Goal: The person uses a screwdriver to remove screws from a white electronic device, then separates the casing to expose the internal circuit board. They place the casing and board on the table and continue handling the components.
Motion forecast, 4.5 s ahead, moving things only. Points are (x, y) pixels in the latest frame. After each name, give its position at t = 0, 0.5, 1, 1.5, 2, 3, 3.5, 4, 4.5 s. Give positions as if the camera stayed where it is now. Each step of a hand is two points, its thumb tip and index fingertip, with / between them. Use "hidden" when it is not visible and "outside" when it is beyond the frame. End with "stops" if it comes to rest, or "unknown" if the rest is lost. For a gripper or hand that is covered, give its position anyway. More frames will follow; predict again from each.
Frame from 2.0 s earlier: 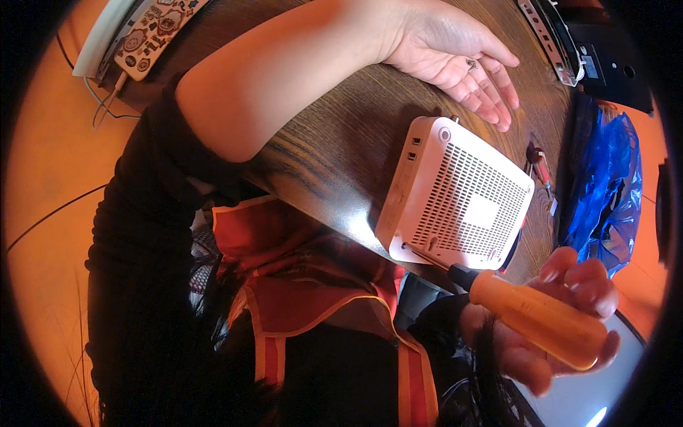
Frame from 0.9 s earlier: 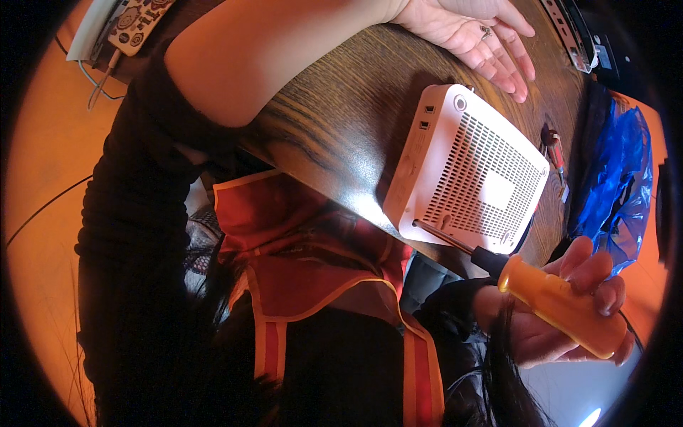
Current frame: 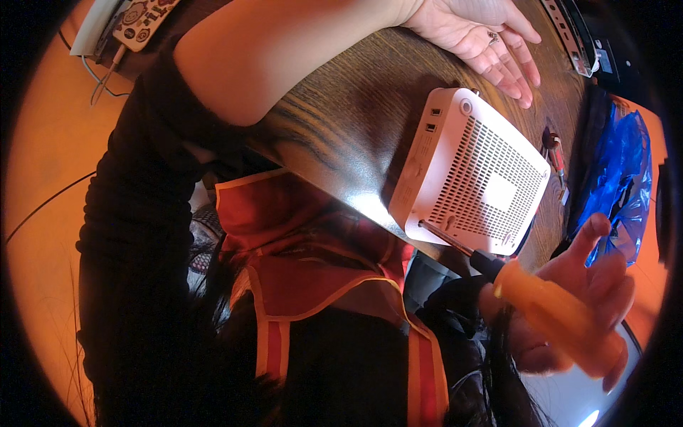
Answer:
yellow-handled screwdriver: (516, 286) (515, 287) (527, 271) (572, 286) (550, 285) (574, 284) (563, 291) (567, 287) (569, 286)
small metal screws: (493, 36) (491, 37) (492, 37) (473, 39) (460, 22) stops
left hand: (542, 35)/(535, 81) (542, 34)/(534, 81) (541, 36)/(535, 84) (516, 47)/(510, 82) (490, 15)/(494, 53) (493, 10)/(494, 54) (495, 9)/(496, 53) (493, 10)/(498, 55) (489, 13)/(493, 56)
right hand: (550, 374)/(616, 348) (551, 381)/(609, 369) (579, 342)/(642, 302) (594, 317)/(611, 321) (565, 303)/(591, 317) (558, 316)/(606, 315) (531, 326)/(585, 337) (564, 320)/(599, 319) (587, 341)/(609, 327)

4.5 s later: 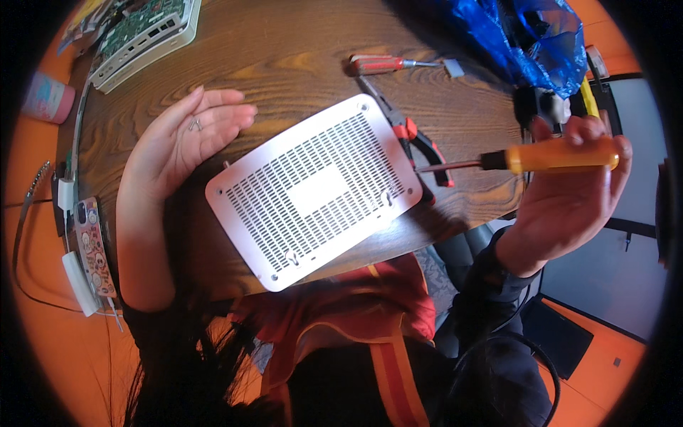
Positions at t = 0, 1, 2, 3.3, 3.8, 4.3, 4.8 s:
yellow-handled screwdriver: (516, 159) (348, 311) (525, 254) (481, 185) (488, 167) (488, 177) (482, 187)
small metal screws: (193, 125) hidden hidden (201, 90) (197, 90) (193, 91) hidden
left hand: (194, 87)/(236, 96) (147, 404)/(119, 374) (144, 259)/(168, 237) (187, 67)/(206, 50) unknown
right hand: (609, 187)/(621, 139) (326, 320)/(331, 317) (593, 212)/(585, 199) (530, 193)/(547, 125) (515, 180)/(521, 138) (519, 202)/(515, 170) (508, 204)/(537, 126)

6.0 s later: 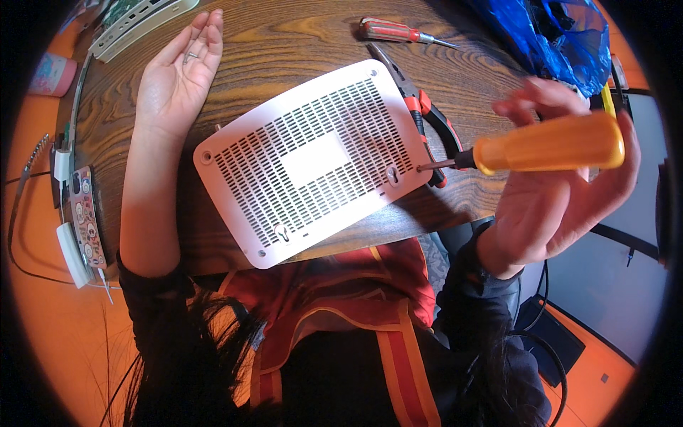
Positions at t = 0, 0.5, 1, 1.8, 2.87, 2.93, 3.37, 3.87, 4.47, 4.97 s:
yellow-handled screwdriver: (502, 153) (504, 146) (507, 151) (514, 138) (534, 128) (528, 132) (513, 133) (508, 145) (553, 128) (380, 222)
small metal screws: (188, 57) (189, 56) (188, 57) hidden (205, 54) (205, 56) (205, 56) (203, 57) (209, 57) (187, 55)
left hand: (181, 33)/(201, 13) (180, 34)/(202, 15) (182, 33)/(203, 14) (194, 25)/(208, 16) (206, 24)/(227, 16) (208, 24)/(230, 17) (205, 24)/(228, 18) (205, 25)/(228, 18) (211, 23)/(240, 19) (197, 26)/(219, 16)
right hand: (546, 159)/(623, 104) (540, 171)/(631, 107) (550, 161)/(616, 100) (556, 133)/(609, 82) (579, 120)/(622, 78) (572, 119)/(618, 78) (552, 115)/(606, 76) (552, 137)/(627, 90) unknown

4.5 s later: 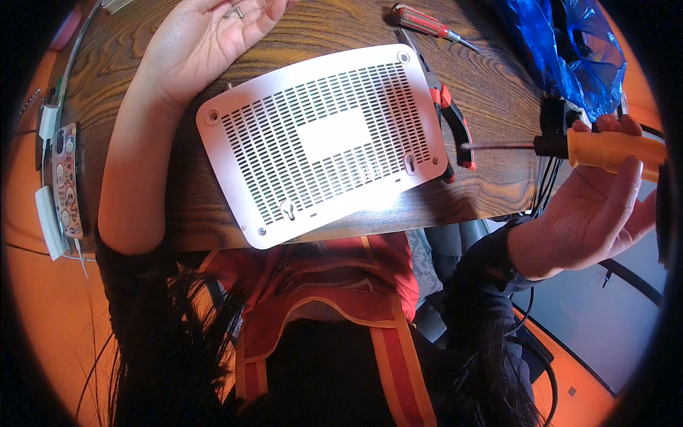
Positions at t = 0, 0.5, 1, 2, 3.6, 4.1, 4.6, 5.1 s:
yellow-handled screwdriver: (572, 147) (389, 210) (545, 177) (513, 110) (543, 82) (513, 104) (543, 73) (511, 117)
white vented electronic device: (328, 140) (328, 139) (299, 84) stops
small metal screws: (229, 13) (204, 9) (222, 15) (265, 33) (263, 35) stops
left hand: outside outside outside (298, 5)/(325, 11) (290, 2)/(325, 8) outside/(335, 9) outside/(323, 8) outside/(327, 12)

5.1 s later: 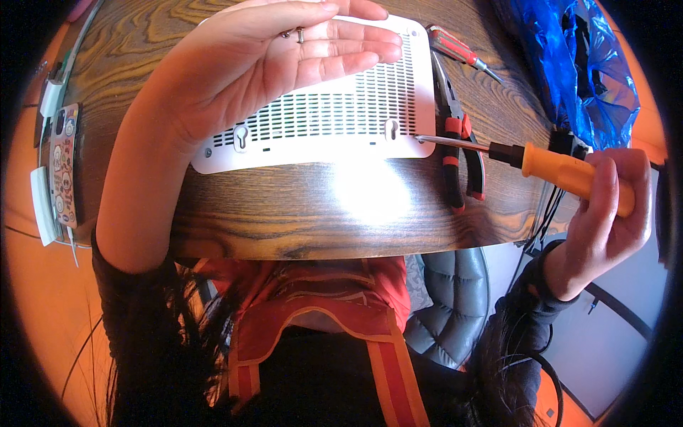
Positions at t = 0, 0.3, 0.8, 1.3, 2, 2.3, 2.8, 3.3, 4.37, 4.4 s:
yellow-handled screwdriver: (531, 161) (557, 158) (480, 103) stops
white vented electronic device: (320, 94) (320, 94) (320, 94) (320, 94) (320, 94) (320, 94) (320, 94) (320, 94) outside outside
red-handled screwdriver: (464, 53) (464, 53) (464, 53) (531, 62) (531, 145) (524, 171) (518, 144) (517, 57) (531, 82) (531, 82)
left hand: (335, 2)/(361, 22) outside/(359, 15) (327, 2)/(363, 17) (324, 3)/(351, 16) outside/(363, 18) (341, 1)/(356, 21) outside/(358, 17) (133, 117)/(172, 99) (265, 124)/(295, 98) (265, 124)/(296, 98)
right hand: (600, 149)/(597, 154) (622, 164)/(618, 158) (501, 125)/(508, 110) (548, 58)/(568, 45) (566, 153)/(591, 106) (512, 194)/(542, 147) (556, 142)/(551, 105) (512, 55)/(525, 46) outside (382, 2)/outside

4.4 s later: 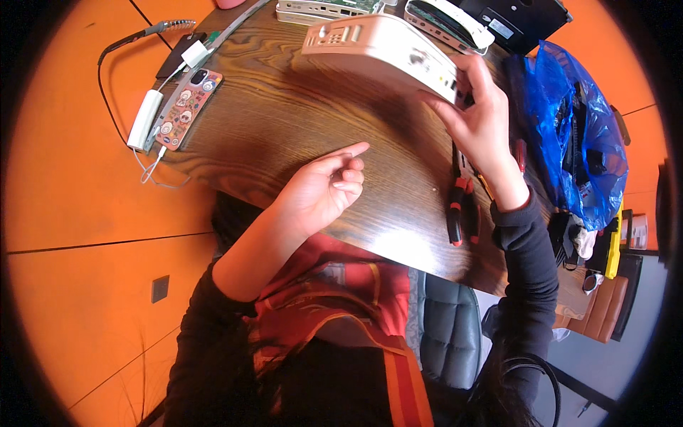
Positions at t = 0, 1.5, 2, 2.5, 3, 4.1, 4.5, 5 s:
yellow-handled screwdriver: (482, 175) (482, 175) (482, 175) (484, 180) (502, 173) (482, 172) (482, 172) (502, 175)
white vented electronic device: (381, 56) (404, 108) (382, 135) (375, 138) stops
red-handled screwdriver: (521, 154) (521, 154) (521, 154) (521, 154) (521, 154) (517, 156) (502, 148) (480, 145)
small metal screws: hidden hidden (344, 86) (364, 65) (360, 67) hidden hidden hidden
left hand: (346, 151)/(366, 146) (299, 121)/(321, 108) (356, 63)/(384, 59) (366, 44)/(391, 42) (372, 45)/(392, 43) (382, 41)/(402, 43) stops
right hand: (426, 97)/(447, 71) (434, 104)/(422, 102) (416, 93)/(416, 82) (503, 204)/(507, 184) (506, 196)/(515, 191) (539, 154)/(565, 132) (504, 160)/(516, 136) (504, 186)/(503, 172)

